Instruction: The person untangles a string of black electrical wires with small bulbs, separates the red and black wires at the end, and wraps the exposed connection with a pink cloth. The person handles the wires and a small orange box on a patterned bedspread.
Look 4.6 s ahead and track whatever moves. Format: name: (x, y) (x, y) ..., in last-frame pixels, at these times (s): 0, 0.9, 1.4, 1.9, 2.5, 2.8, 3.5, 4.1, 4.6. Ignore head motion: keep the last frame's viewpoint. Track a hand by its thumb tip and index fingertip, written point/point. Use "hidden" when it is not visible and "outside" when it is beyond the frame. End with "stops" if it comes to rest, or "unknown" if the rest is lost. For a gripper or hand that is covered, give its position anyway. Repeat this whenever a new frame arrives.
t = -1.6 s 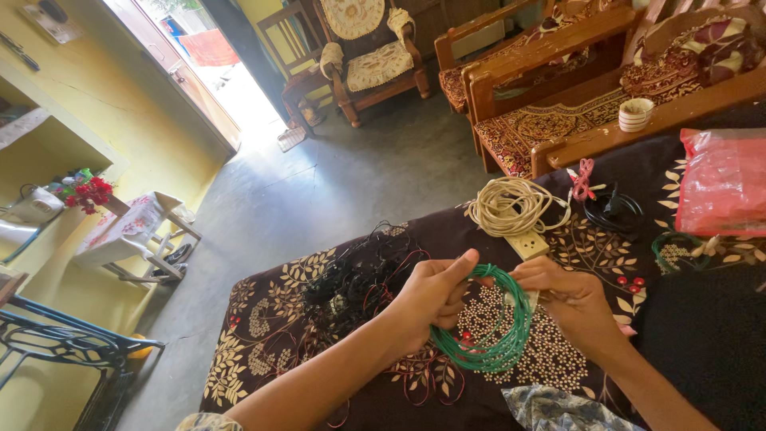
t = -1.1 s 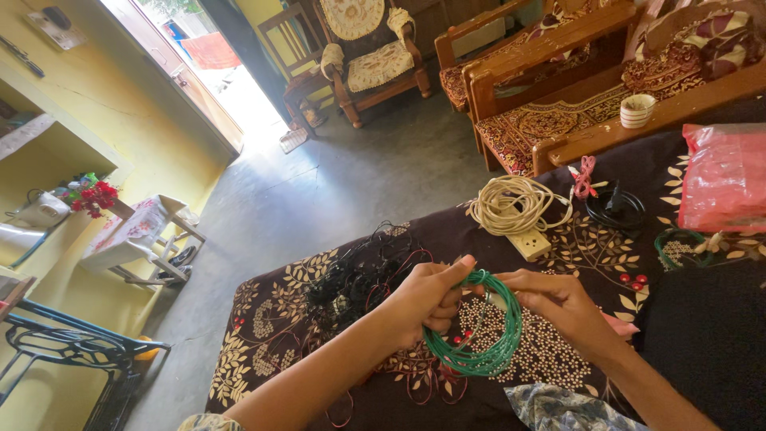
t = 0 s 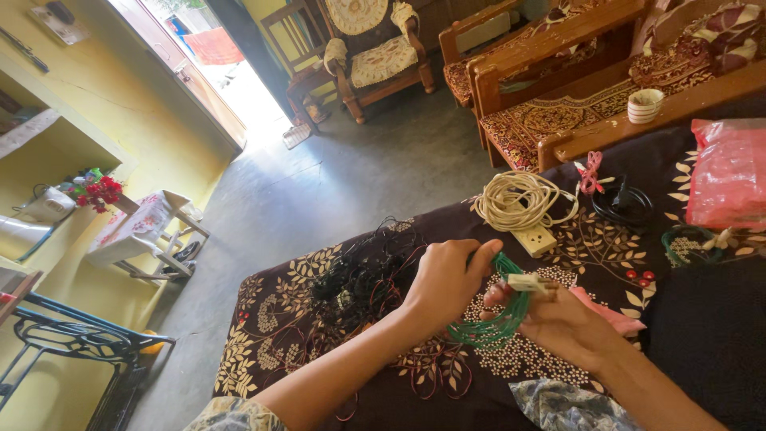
green coiled cable with plug and red bulb holder: (493, 302) (494, 292) (490, 322) (502, 330) (496, 321) (490, 315) (518, 277) (521, 262) (501, 247)
left hand: (498, 242)/(482, 270) (498, 255)/(491, 250) (494, 284)/(495, 289) (497, 285)/(502, 301) (515, 293)/(505, 289) (515, 286)/(505, 279) (484, 240)/(503, 276) (502, 231)/(503, 260) (457, 201)/(462, 236)
right hand: (532, 303)/(506, 285) (535, 257)/(520, 249) (522, 276)/(514, 273) (516, 296)/(516, 278) (519, 308)/(508, 316) (526, 298)/(506, 282) (558, 269)/(544, 262) (552, 266)/(544, 251) (507, 320)/(503, 277)

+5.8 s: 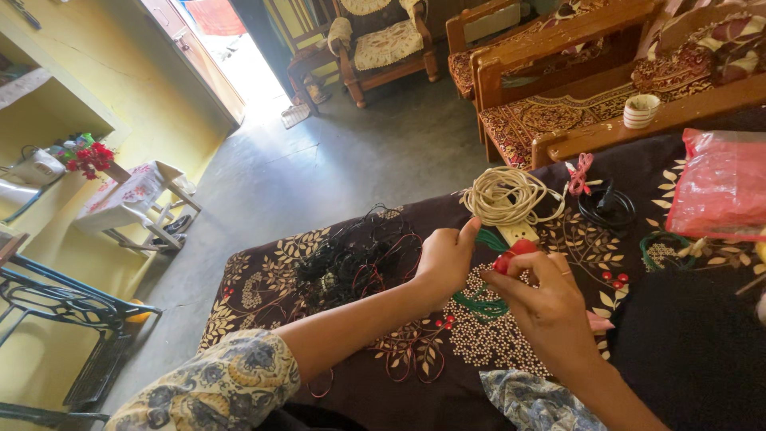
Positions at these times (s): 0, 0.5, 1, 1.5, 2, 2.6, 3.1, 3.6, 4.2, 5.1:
green coiled cable with plug and red bulb holder: (485, 273) (477, 258) (479, 259) (488, 264) (486, 263) (481, 269) (470, 251) (482, 266) stops
left hand: (478, 220)/(468, 259) (451, 209)/(459, 238) (456, 212)/(465, 242) (467, 213)/(474, 247) (467, 213)/(473, 251) (468, 226)/(473, 261) (439, 209)/(449, 238) (462, 219)/(464, 250) (472, 220)/(469, 249) (495, 228)/(476, 256)
right hand: (496, 291)/(485, 272) (465, 317)/(479, 262) (478, 308)/(484, 278) (489, 299)/(494, 283) (495, 295)/(509, 244) (491, 301)/(494, 265) (485, 294)/(494, 259) (486, 309)/(475, 292) (475, 323)/(483, 294) (481, 311)/(482, 286)

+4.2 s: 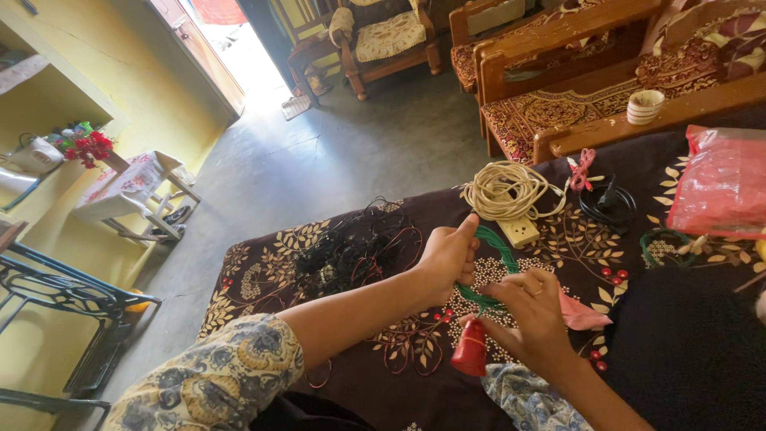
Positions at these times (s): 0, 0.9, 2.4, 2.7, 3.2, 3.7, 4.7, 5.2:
green coiled cable with plug and red bulb holder: (485, 268) (488, 265) (572, 257) (570, 245) (568, 237) stops
left hand: (473, 216)/(471, 245) (497, 224)/(477, 253) (488, 257)/(467, 247) (487, 262)/(470, 257) (485, 265)/(469, 260) (487, 269)/(469, 260) (477, 261)/(460, 248) (377, 280)/(380, 274)
right hand: (475, 319)/(483, 290) (481, 307)/(482, 282) (588, 246)/(582, 249) (592, 236)/(597, 237) (596, 247)/(593, 245) (542, 285)/(551, 253) (543, 280)/(561, 249) (489, 309)/(480, 273)

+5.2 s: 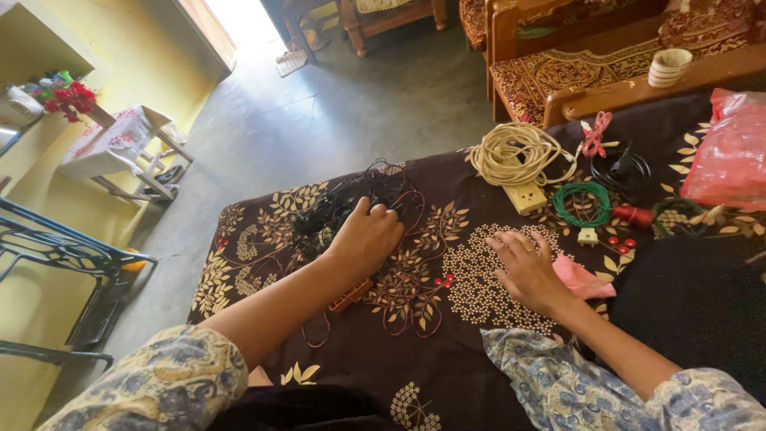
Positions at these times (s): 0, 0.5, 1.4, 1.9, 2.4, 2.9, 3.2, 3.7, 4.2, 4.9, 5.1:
small orange box: (351, 296) (351, 296) (351, 300) (407, 263) (450, 210) (479, 230) (490, 205) (536, 226) (523, 241) stops
pink cloth: (580, 279) (580, 279) (580, 279) (580, 279) (580, 279) (580, 279) (580, 279) (580, 279) (558, 272) (465, 237) (484, 214)
red and black twisted wire: (410, 315) (410, 315) (410, 315) (410, 315) (410, 315) (410, 315) (410, 315) (447, 239) (438, 245) (449, 219) (450, 208)
tangled black string lights: (349, 212) (332, 213) (294, 228) (322, 217) (337, 206) stops
left hand: (384, 242)/(387, 236) (337, 257)/(341, 245) (354, 248)/(353, 232) (383, 257)/(385, 241) (446, 248)/(432, 171) (453, 226)/(494, 194) (493, 230)/(457, 185) (450, 228)/(442, 251) (423, 249)/(432, 244) (443, 230)/(446, 212) (435, 211)/(433, 206)
right hand: (496, 274)/(490, 239) (422, 302)/(410, 281) (373, 284)/(371, 277) (445, 270)/(445, 263) (497, 232)/(498, 219) (488, 233)/(489, 204) (508, 212)/(517, 188) (548, 231)/(557, 217) (555, 285)/(581, 263) (451, 251)/(453, 209) (474, 213)/(473, 200)

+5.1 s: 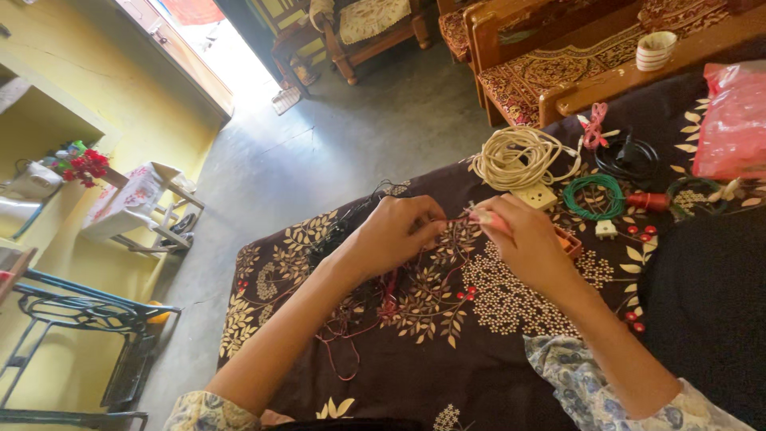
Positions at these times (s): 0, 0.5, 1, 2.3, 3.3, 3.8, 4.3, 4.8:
pink cloth: (493, 223) (590, 225) (482, 241) (596, 215) (609, 193) (496, 206) (489, 260) (550, 212)
red and black twisted wire: (456, 220) (419, 259) (440, 263) (460, 237) (455, 214) (419, 271) (438, 230) (464, 205)
left hand: (444, 226)/(440, 221) (382, 263)/(368, 266) (432, 266)/(420, 275) (440, 250)/(428, 261) (386, 226)/(375, 251) (399, 270)/(400, 271) (437, 247)/(424, 246) (414, 242)/(412, 241)
right hand: (483, 223)/(479, 210) (586, 224)/(581, 212) (482, 244)/(496, 210) (586, 224)/(590, 215) (610, 168)/(598, 169) (529, 216)/(497, 193) (477, 228)/(467, 224) (544, 218)/(547, 192)

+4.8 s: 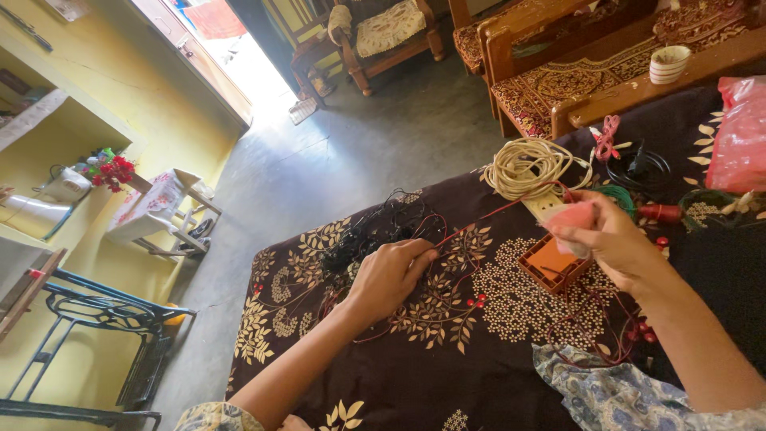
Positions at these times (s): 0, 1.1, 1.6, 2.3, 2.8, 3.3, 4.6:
pink cloth: (570, 224) (584, 365) stops
red and black twisted wire: (485, 218) (489, 234) (470, 267) (507, 219) (493, 235) (484, 228) (454, 193)
tangled black string lights: (376, 236) (376, 236) (376, 236) (376, 236) (376, 236) (376, 236) (415, 266)
left hand: (433, 253)/(430, 252) (453, 259)/(435, 279) (460, 266)/(458, 273) (441, 253)/(430, 251) (471, 245)/(468, 244) (414, 264)/(401, 270) (423, 232)/(412, 209)
right hand: (563, 230)/(566, 204) (530, 229)/(521, 223) (518, 242)/(510, 218) (634, 177)/(624, 175) (538, 224)/(537, 200) (621, 198)/(592, 197) (430, 199)/(417, 214)

